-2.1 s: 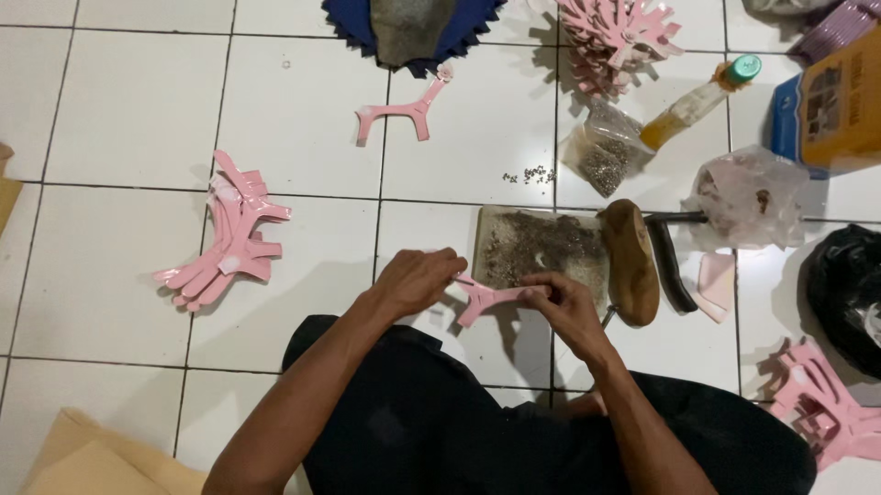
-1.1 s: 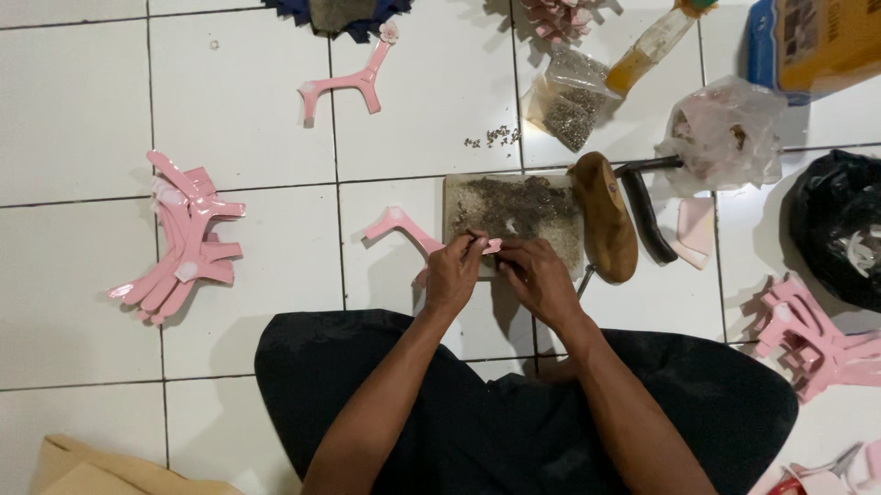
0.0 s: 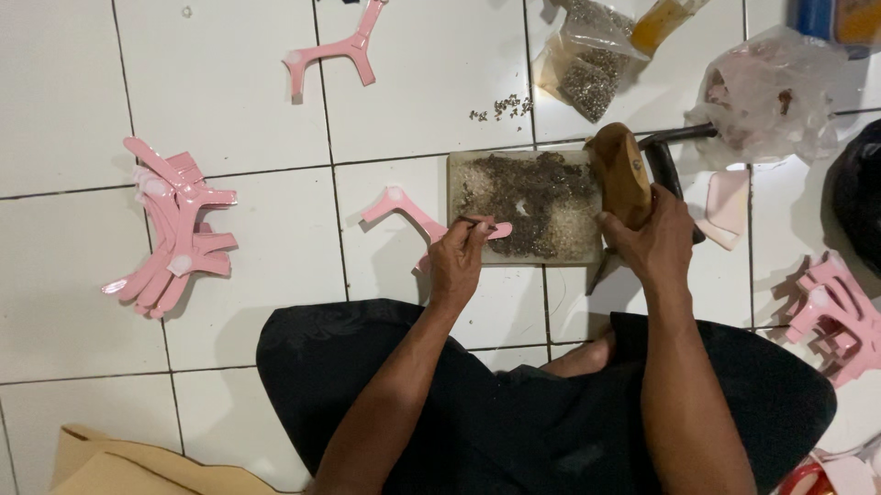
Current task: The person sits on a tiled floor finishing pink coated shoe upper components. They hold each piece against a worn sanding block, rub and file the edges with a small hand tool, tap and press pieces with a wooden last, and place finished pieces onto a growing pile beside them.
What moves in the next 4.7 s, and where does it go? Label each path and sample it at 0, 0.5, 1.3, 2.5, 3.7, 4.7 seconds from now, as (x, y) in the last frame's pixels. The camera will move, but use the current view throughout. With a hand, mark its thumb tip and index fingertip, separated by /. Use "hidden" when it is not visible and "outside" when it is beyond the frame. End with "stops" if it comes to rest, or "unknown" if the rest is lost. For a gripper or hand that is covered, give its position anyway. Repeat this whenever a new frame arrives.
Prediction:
wooden shoe last: (624, 182) (687, 179) (705, 174) (598, 204) (602, 216) (602, 216)
thin metal punch tool: (475, 221) (473, 226) (480, 230) (477, 256) hidden hidden
pink shoe upper piece: (191, 197) (191, 197) (191, 197) (191, 197) hidden (216, 220)
left hand: (485, 223)/(490, 219) (483, 228)/(487, 226) (488, 233)/(489, 230) (466, 273)/(468, 253) (238, 260)/(240, 260) (231, 247)/(217, 243)
right hand: (603, 218)/(649, 190) (673, 195)/(650, 190) (703, 194)/(664, 179) (584, 244)/(638, 211) (771, 306)/(784, 286) (536, 250)/(539, 215)

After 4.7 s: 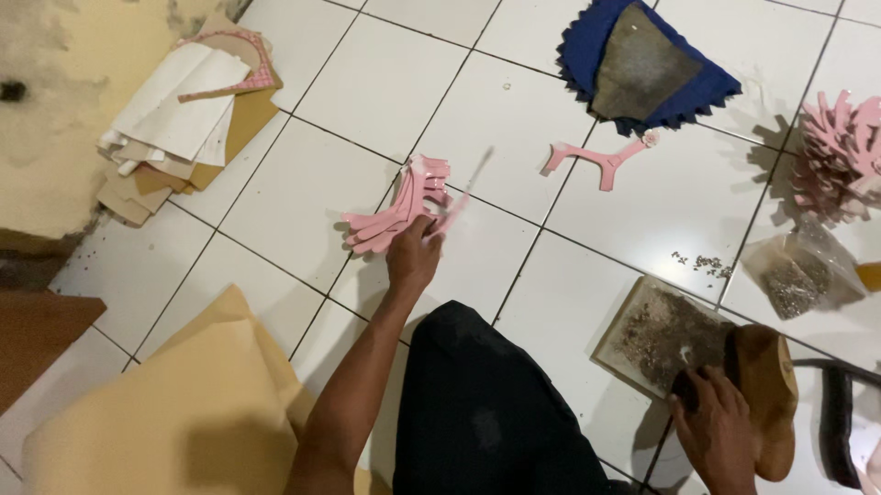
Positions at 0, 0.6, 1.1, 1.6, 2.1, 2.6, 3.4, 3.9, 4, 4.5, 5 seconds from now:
wooden shoe last: (764, 399) (764, 399) (764, 399) (764, 399) (764, 399) (759, 390) (780, 393) (851, 413) (840, 407) (763, 399) outside
thin metal punch tool: hidden (598, 289) (616, 318) (635, 340) (637, 343) (634, 341) (639, 342) (645, 349) (647, 350) stops
pink shoe upper piece: (449, 216) (604, 359) (623, 328) (616, 320) stops
left hand: (443, 239)/(435, 230) (591, 314)/(590, 299) (627, 329)/(623, 320) (642, 341)/(643, 336) (646, 351)/(644, 350) (645, 351)/(646, 350) (648, 352)/(648, 351) (654, 359)/(651, 355) (655, 360)/(651, 356) (650, 356)/(650, 357) (655, 367)/(655, 357)
right hand: (673, 396)/(693, 369) (650, 384)/(652, 369) (645, 376)/(661, 360) (648, 372)/(660, 362) (681, 386)/(688, 374) (733, 409)/(777, 407) (746, 406)/(779, 426) (808, 427)/(792, 405) (801, 439)/(781, 411) (722, 447)/(745, 428) outside

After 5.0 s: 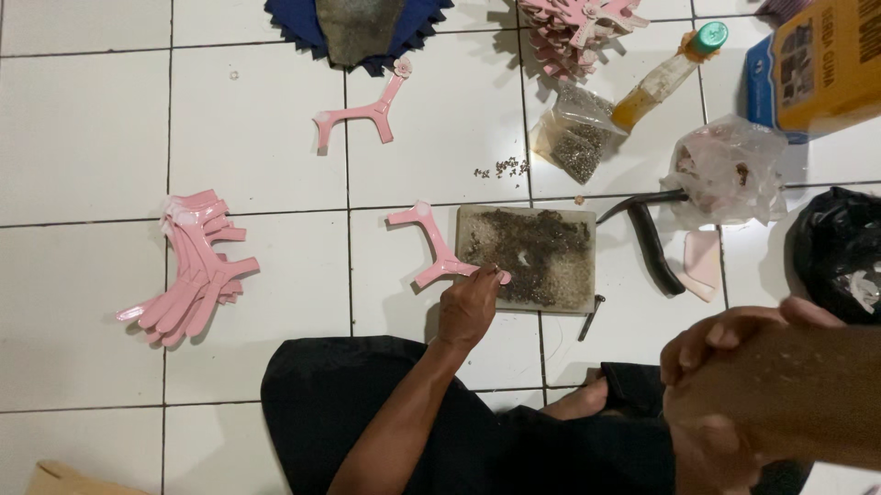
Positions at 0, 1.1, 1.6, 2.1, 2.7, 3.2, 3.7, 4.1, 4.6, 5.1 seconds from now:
wooden shoe last: (791, 392) (553, 272) (564, 254) (564, 259) (587, 276) (587, 276) (580, 273) (635, 269) (655, 270) (637, 279)
thin metal punch tool: (491, 271) (490, 277) (476, 275) (469, 301) (444, 310) (423, 316) (482, 317) (498, 317) (479, 308) hidden
pink shoe upper piece: (446, 263) (445, 262) (446, 259) (451, 294) (599, 313) (838, 392) hidden hidden hidden hidden
worn square sanding block: (524, 258) (524, 258) (524, 258) (524, 258) (524, 258) (524, 258) (524, 258) (524, 258) (502, 262) (500, 246)
left hand: (499, 280)/(496, 271) (499, 280)/(498, 274) (463, 287)/(466, 277) (465, 317)/(461, 313) (540, 309)/(546, 284) (436, 326)/(440, 333) (489, 330)/(484, 328) (486, 330)/(485, 326) (472, 326)/(470, 321) (468, 300)/(465, 293)
right hand: (704, 372)/(746, 300) (542, 320)/(584, 278) (564, 294)/(608, 257) (551, 325)/(567, 295) (645, 347)/(642, 327) (864, 422)/(866, 416) (598, 301)/(632, 261) (607, 294)/(651, 262) (608, 286)/(628, 263) (560, 288)/(558, 257)

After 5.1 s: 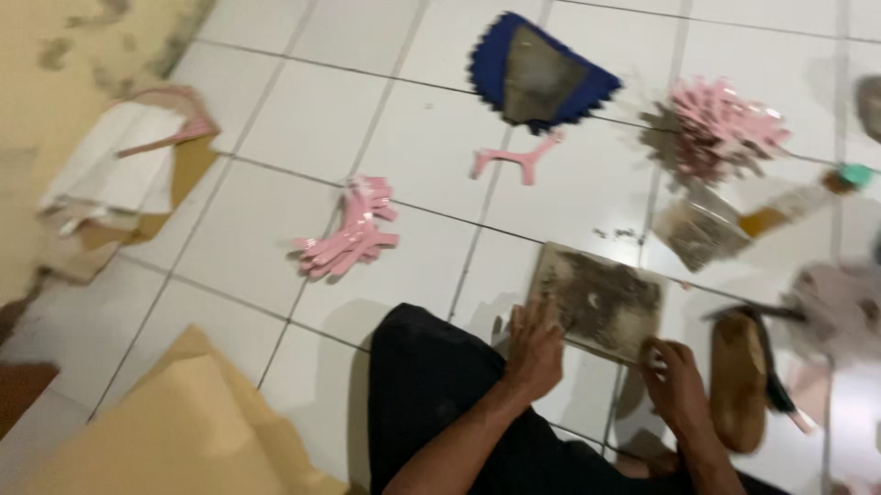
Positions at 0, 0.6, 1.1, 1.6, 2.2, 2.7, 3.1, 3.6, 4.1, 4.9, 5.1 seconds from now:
wooden shoe last: (738, 378) (738, 378) (738, 378) (738, 378) (738, 378) (738, 378) (738, 378) (738, 378) (738, 370) (770, 364) (785, 368)
thin metal punch tool: hidden hidden hidden hidden hidden (500, 280) (507, 300) (558, 286) (549, 304) stops
pink shoe upper piece: (366, 239) (369, 232) (473, 223) (624, 270) (542, 296) (542, 297) (516, 300) (514, 301) (512, 298) stops
left hand: (555, 339)/(553, 332) (375, 245)/(363, 233) (486, 243)/(473, 242) (584, 317)/(577, 319) (538, 281)/(546, 269) (509, 292)/(497, 292) (510, 311)/(495, 297) (558, 294)/(555, 290) (560, 307)/(557, 305) (557, 302)/(557, 304) (556, 299)/(556, 303)
right hand: (642, 364)/(647, 335) (622, 344)/(630, 310) (611, 323)/(631, 299) (634, 317)/(636, 308) (594, 325)/(588, 313) (588, 314)/(590, 309) (565, 319)/(571, 310) (722, 381)/(734, 374) (716, 389)/(757, 390) (802, 379)/(769, 359) (816, 382)/(779, 365)

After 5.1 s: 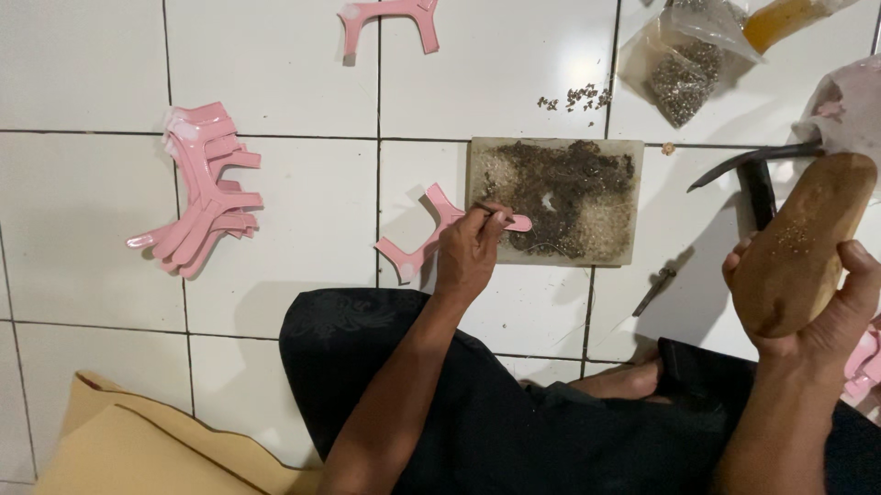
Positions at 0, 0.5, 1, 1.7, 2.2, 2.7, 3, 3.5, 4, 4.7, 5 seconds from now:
wooden shoe last: (804, 245) (813, 225) (653, 225) (602, 211) (610, 216) (614, 238) stops
thin metal punch tool: (493, 212) (495, 213) (511, 212) (488, 189) (488, 225) (470, 274) (408, 257) (404, 269) (405, 271) (400, 266) (448, 267)
pink shoe upper piece: (450, 219) (449, 218) (452, 219) (453, 220) (478, 228) (858, 351) outside outside outside outside hidden
left hand: (502, 212)/(504, 213) (504, 212)/(506, 212) (515, 222)/(514, 220) (506, 210)/(499, 209) (477, 242)/(478, 235) (494, 280)/(493, 269) (441, 244)/(441, 239) (419, 262)/(421, 267) (419, 264)/(425, 268) (429, 247)/(434, 246) (461, 270)/(470, 271)
right hand: (842, 251)/(787, 223) (833, 245)/(785, 211) (622, 288)/(646, 264) (594, 269)/(651, 228) (594, 261)/(655, 223) (844, 413)/(844, 397) outside outside outside outside unknown

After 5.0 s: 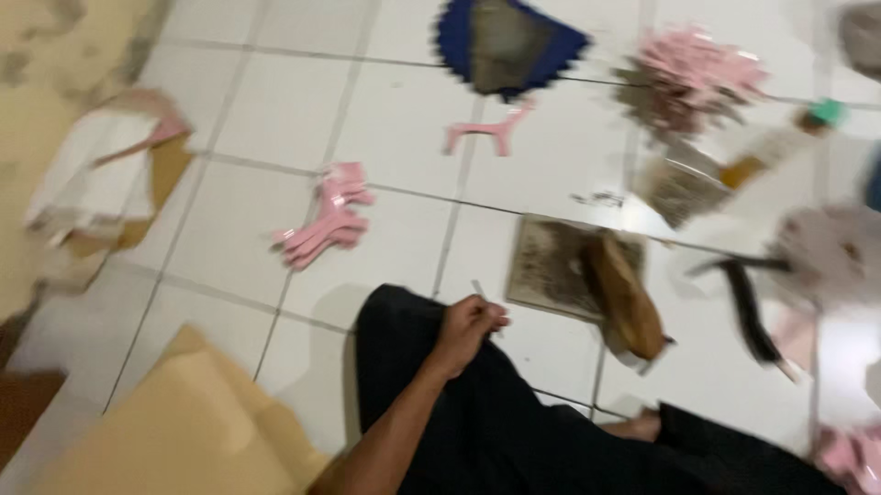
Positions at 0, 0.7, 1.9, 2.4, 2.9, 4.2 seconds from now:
wooden shoe last: (624, 296) (610, 274) (611, 277) (621, 283) (692, 274) (736, 327)
thin metal punch tool: (486, 304) hidden (530, 261) (519, 264) (527, 270) (539, 271)
pink shoe upper piece: (339, 220) (313, 227) (489, 254) stops
left hand: (497, 306)/(502, 312) (324, 237)/(319, 228) (536, 264)/(537, 259) (530, 266)/(533, 267) (535, 271)/(533, 271) (543, 279)/(542, 275)

